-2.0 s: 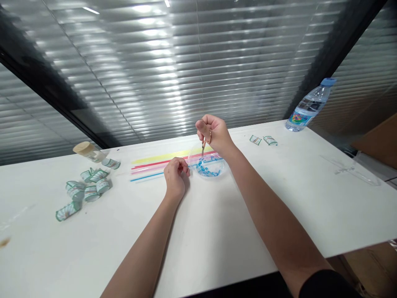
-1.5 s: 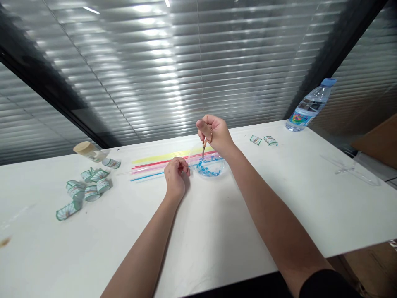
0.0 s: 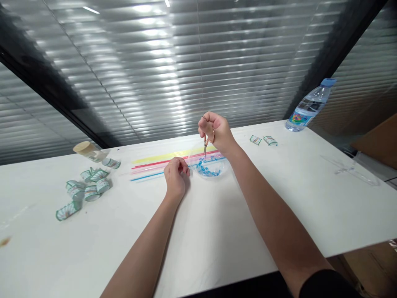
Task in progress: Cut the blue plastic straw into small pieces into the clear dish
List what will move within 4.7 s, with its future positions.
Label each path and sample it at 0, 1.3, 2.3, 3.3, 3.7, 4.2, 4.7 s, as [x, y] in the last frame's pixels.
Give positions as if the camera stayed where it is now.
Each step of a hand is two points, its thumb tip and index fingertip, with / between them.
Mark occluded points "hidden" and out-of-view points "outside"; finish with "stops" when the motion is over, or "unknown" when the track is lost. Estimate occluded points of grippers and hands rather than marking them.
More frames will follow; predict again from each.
small gold-handled scissors: [206, 141] [204, 142] [203, 142] [204, 141] [204, 141] [210, 135] [226, 154]
right hand: [197, 118]/[207, 128] [193, 122]/[206, 132] [194, 119]/[205, 133] [195, 117]/[206, 131] [194, 119]/[207, 134] [198, 123]/[210, 128] [233, 137]/[229, 145]

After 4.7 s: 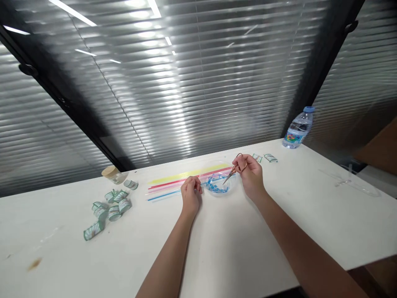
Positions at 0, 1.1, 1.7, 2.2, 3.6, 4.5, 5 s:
right hand: [238, 156]/[236, 162] [234, 171]/[235, 172] [235, 172]/[236, 174] [232, 173]/[234, 174] [240, 166]/[244, 176] [239, 170]/[240, 173] [239, 171]/[240, 175]

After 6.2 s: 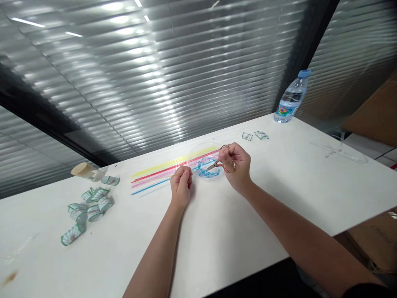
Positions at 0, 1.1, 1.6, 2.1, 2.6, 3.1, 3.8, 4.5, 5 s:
right hand: [219, 153]/[226, 160] [226, 153]/[226, 155] [225, 153]/[227, 158] [224, 153]/[226, 157] [222, 153]/[226, 158] [221, 152]/[227, 159] [227, 153]/[226, 154] [226, 149]/[227, 156] [221, 154]/[226, 160]

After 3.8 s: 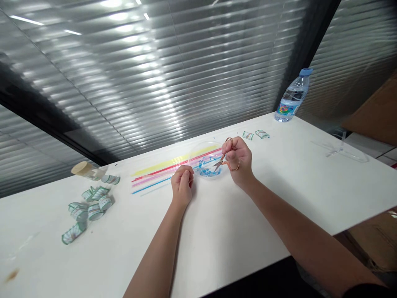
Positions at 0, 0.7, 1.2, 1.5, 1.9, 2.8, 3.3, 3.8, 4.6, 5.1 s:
right hand: [229, 151]/[228, 152] [227, 148]/[228, 155] [222, 153]/[227, 159] [222, 152]/[228, 157] [224, 154]/[228, 157] [225, 153]/[229, 159] [226, 149]/[231, 158] [224, 151]/[232, 160] [227, 153]/[228, 157] [227, 153]/[229, 158]

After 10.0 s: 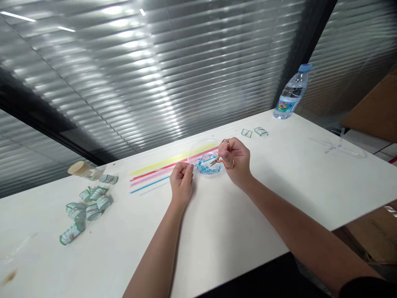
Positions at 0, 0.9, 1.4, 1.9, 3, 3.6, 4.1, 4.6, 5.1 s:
right hand: [220, 150]/[226, 155] [222, 148]/[226, 155] [221, 147]/[227, 155] [222, 146]/[227, 155] [230, 140]/[232, 154] [229, 143]/[233, 155] [228, 143]/[231, 154] [225, 144]/[230, 156] [226, 147]/[228, 149]

